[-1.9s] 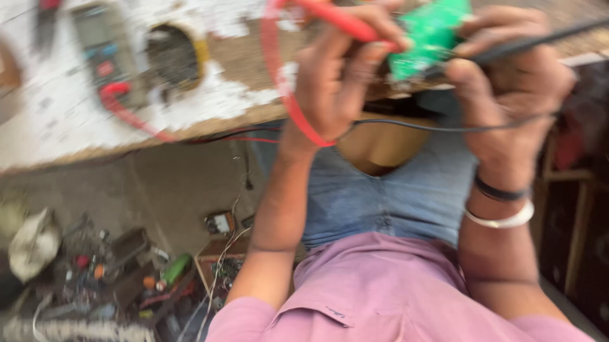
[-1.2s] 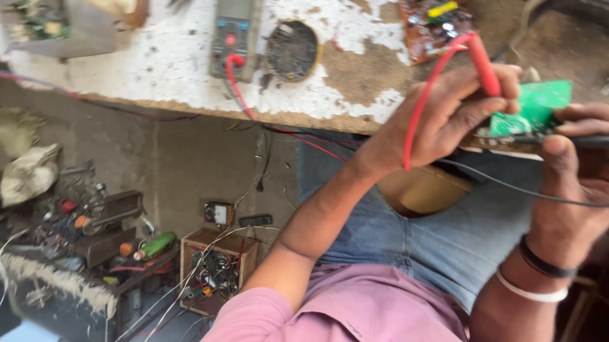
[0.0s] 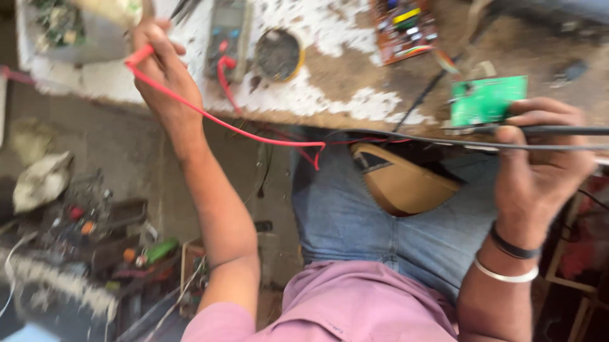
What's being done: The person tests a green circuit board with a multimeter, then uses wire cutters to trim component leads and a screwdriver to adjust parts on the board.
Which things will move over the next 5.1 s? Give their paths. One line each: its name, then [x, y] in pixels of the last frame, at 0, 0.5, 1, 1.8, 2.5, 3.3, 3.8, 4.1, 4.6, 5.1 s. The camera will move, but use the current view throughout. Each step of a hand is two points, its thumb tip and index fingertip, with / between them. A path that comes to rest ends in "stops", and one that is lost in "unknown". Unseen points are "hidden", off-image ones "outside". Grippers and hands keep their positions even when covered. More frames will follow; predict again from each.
grey digital multimeter: [227, 38] [225, 2] [229, 13] [235, 42] [240, 36] [249, 42] [253, 61] [255, 57] [254, 40] [249, 43]
red multimeter probe: [141, 55] [232, 35] [214, 57] [208, 67] [210, 60] [214, 56] [220, 60] [225, 56] [224, 53] [217, 56]
black multimeter probe: [552, 131] [565, 131] [577, 135] [507, 128] [560, 134] [543, 129] [535, 124] [536, 123] [581, 126] [575, 131]
green circuit board: [487, 102] [498, 101] [501, 102] [489, 104] [497, 103] [496, 100] [495, 95] [500, 92] [504, 99] [501, 101]
left hand: [145, 30]/[157, 28] [251, 22]/[216, 18] [230, 22]/[216, 31] [237, 40]/[209, 39] [240, 40]/[214, 40] [240, 36]/[217, 38] [240, 36]/[219, 40] [237, 34]/[216, 35] [247, 38]/[221, 22] [240, 48]/[216, 39]
right hand: [494, 125]/[514, 119] [507, 132]/[525, 121] [516, 132]/[532, 122] [504, 131]/[513, 126] [508, 129]/[531, 122] [509, 126]/[530, 124] [508, 125]/[522, 119] [510, 125]/[525, 118] [519, 126]/[535, 114] [514, 130]/[532, 120]

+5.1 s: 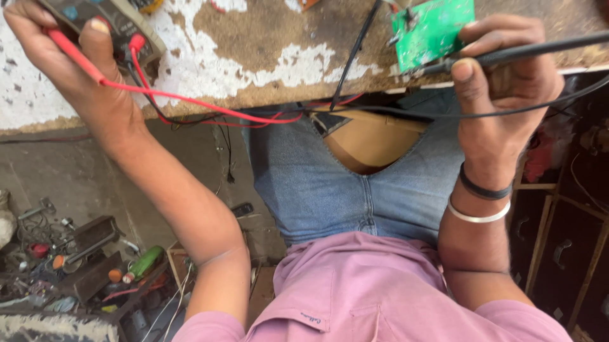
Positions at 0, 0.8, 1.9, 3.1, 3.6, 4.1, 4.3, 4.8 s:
grey digital multimeter: [112, 27] [96, 25] [91, 7] stops
red multimeter probe: [75, 55] [76, 60] [188, 170] [343, 76] [357, 65] [352, 69] [353, 73] [346, 73]
black multimeter probe: [519, 52] [458, 67] [534, 33] [535, 49] [487, 52] [478, 59] [489, 63] [520, 57]
green circuit board: [433, 33] [423, 35] [439, 15] [445, 25] [440, 21] [427, 32] [430, 37] [437, 30]
left hand: [100, 37]/[66, 31] [93, 25]/[56, 31] [178, 164]/[174, 119] [397, 61]/[389, 55] [392, 59]/[391, 53] [390, 65]/[391, 59] [391, 69]/[392, 60] [393, 64]/[386, 57]
right hand: [454, 67]/[470, 49] [446, 67]/[456, 61] [459, 49]/[478, 30] [461, 56]/[482, 43] [461, 53]/[471, 47] [446, 63]/[456, 59] [450, 66]/[469, 55] [460, 61]/[474, 57]

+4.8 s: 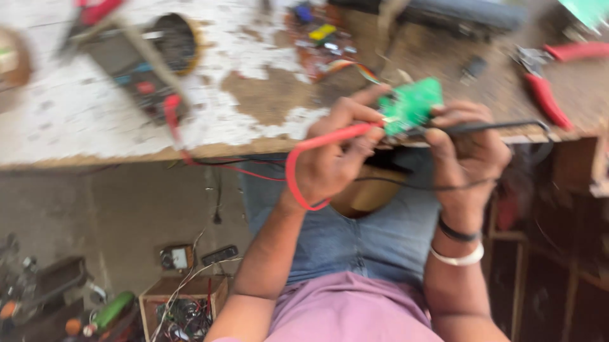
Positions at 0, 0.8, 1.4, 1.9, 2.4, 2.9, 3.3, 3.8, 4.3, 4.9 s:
black multimeter probe: [476, 128] [503, 118] [509, 115] [508, 117] [501, 127] [502, 126] [498, 127] [509, 133] [490, 151] [507, 135]
green circuit board: [411, 106] [414, 104] [414, 107] [413, 106] [409, 106] [409, 105] [408, 106] [427, 101] [423, 100] [423, 92]
left hand: [378, 130]/[372, 124] [380, 129]/[376, 122] [380, 131]/[375, 126] [379, 131]/[374, 126] [375, 129]/[372, 124] [375, 129]/[372, 124] [375, 130]/[371, 123] [389, 125]/[389, 116] [386, 122]/[386, 111] [388, 117]/[386, 106]
right hand: [430, 129]/[442, 126] [455, 126]/[464, 114] [479, 119]/[479, 114] [462, 124]/[469, 117] [446, 126]/[465, 116] [445, 126]/[465, 113] [442, 129]/[462, 118] [448, 129]/[469, 120] [427, 129]/[442, 114] [432, 117]/[455, 116]

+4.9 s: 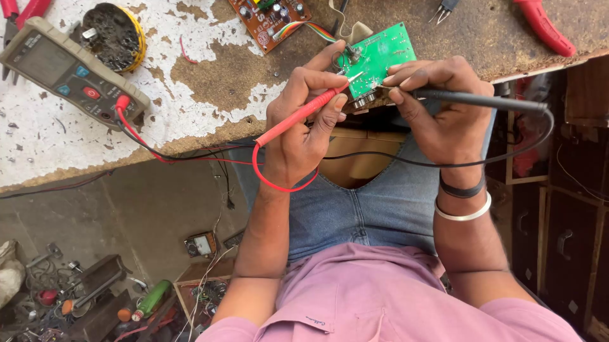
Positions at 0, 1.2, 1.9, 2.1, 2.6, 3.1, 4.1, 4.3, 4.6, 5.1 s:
black multimeter probe: [471, 99] [466, 100] [461, 110] [457, 110] [429, 95] [431, 104] [454, 100] [450, 103] [447, 104] [462, 102]
green circuit board: [377, 62] [376, 58] [372, 60] [369, 60] [368, 58] [363, 69] [370, 60] stops
right hand: [391, 88]/[415, 84] [382, 88]/[408, 82] [380, 90]/[407, 84] [376, 92]/[404, 86] [389, 93]/[407, 95] [380, 93]/[407, 90] [379, 82]/[403, 82] [375, 81]/[399, 82] [370, 83]/[396, 83] [376, 95]/[402, 85]

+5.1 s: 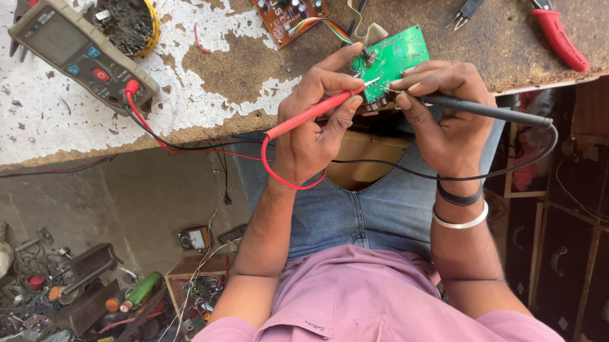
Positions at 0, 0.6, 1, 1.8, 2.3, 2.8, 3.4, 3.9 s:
black multimeter probe: [481, 108] [480, 108] [485, 106] [494, 102] [488, 114] [490, 118] [482, 119] [489, 118]
right hand: [392, 97]/[419, 88] [397, 99]/[422, 92] [401, 99]/[424, 93] [409, 91]/[432, 87] [408, 97]/[431, 92] [412, 102]/[429, 97] [408, 102]/[425, 97] [412, 97]/[430, 96]

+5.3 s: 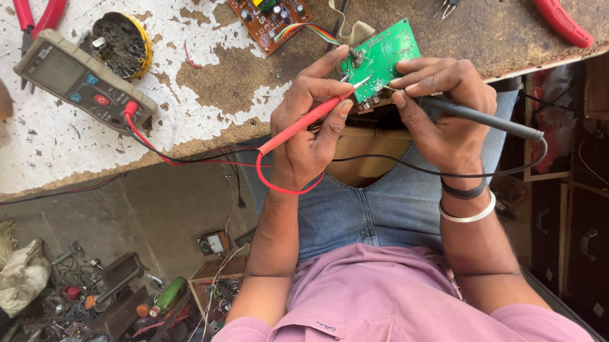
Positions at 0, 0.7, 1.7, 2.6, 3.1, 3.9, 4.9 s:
black multimeter probe: [476, 116] [474, 112] [468, 84] [443, 103] [442, 102] [435, 99] [440, 102]
green circuit board: [381, 60] [380, 62] [372, 64] stops
right hand: [389, 87]/[419, 87] [387, 84]/[416, 81] [383, 71]/[403, 62] [391, 83]/[382, 74] [394, 84]/[382, 76] [389, 89]/[390, 77] [395, 92]/[398, 80]

